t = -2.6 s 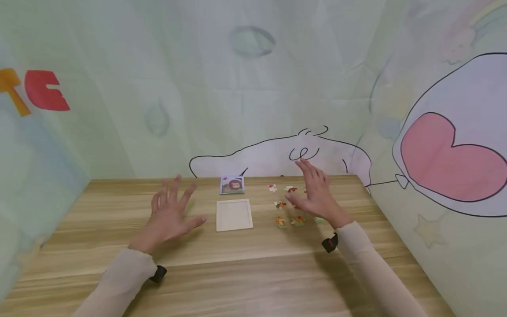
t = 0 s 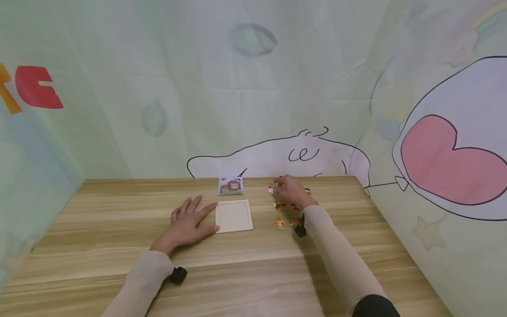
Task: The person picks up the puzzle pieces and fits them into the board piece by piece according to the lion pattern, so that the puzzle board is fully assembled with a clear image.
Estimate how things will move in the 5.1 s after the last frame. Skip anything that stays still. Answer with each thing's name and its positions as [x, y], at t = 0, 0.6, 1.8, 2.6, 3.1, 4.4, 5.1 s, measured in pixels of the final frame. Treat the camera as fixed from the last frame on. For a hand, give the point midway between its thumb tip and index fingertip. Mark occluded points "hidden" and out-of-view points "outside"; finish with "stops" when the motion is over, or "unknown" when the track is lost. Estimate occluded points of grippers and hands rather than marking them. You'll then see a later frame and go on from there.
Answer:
white puzzle piece with pink mark: [271, 189] [271, 190] [273, 187] [254, 195] [244, 199] [228, 208] [224, 210]
right hand: [264, 185] [261, 189] [264, 184] [246, 191] [237, 195] [222, 205] [219, 207]

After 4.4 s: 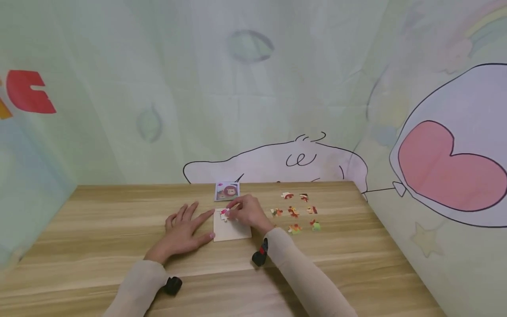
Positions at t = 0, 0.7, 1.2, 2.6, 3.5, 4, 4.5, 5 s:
right hand: [219, 211] [216, 212] [215, 211] [244, 194] [266, 193] [276, 192] stops

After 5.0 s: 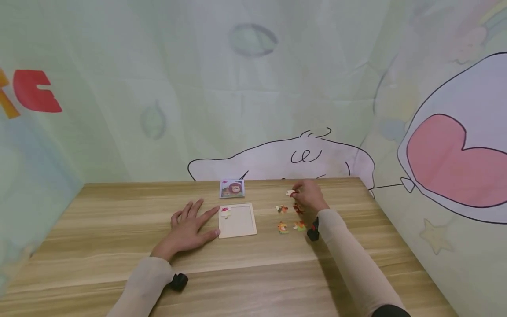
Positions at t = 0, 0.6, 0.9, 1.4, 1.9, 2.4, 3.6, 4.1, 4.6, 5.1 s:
white puzzle piece with red mane arc: [292, 193] [291, 193] [292, 192] [289, 190] [283, 191] [277, 196] [262, 201] [254, 203] [249, 203] [241, 205]
right hand: [283, 191] [283, 192] [285, 192] [282, 189] [276, 190] [271, 194] [256, 198] [248, 199] [243, 199] [237, 202]

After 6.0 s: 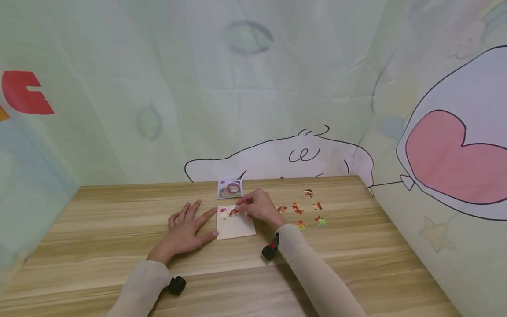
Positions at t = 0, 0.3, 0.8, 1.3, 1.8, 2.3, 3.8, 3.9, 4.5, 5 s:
right hand: [228, 206] [227, 206] [227, 207] [227, 207] [228, 203] [236, 198] [279, 190] [281, 190] [293, 190] [298, 191]

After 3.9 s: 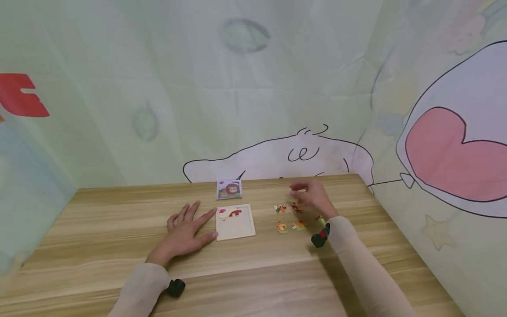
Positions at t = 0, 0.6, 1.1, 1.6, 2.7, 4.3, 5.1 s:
puzzle piece with dark brown corner: [308, 192] [308, 192] [308, 192] [308, 192] [307, 191] [280, 194] [262, 202]
right hand: [281, 190] [292, 189] [297, 191] [298, 191] [298, 189] [270, 191] [254, 199]

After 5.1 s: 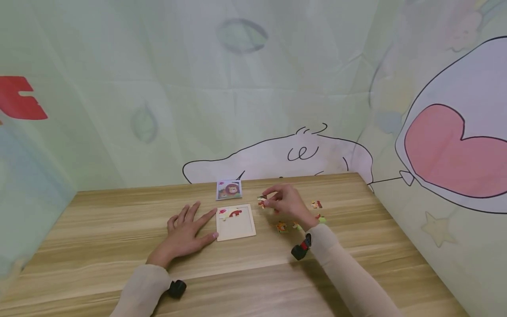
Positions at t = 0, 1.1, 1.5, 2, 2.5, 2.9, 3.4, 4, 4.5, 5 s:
puzzle piece with dark brown corner: [262, 202] [247, 211] [244, 210] stops
right hand: [254, 199] [239, 206] [237, 206] [235, 207] [235, 208] [235, 207] [238, 204] [255, 201] [266, 200] [271, 205]

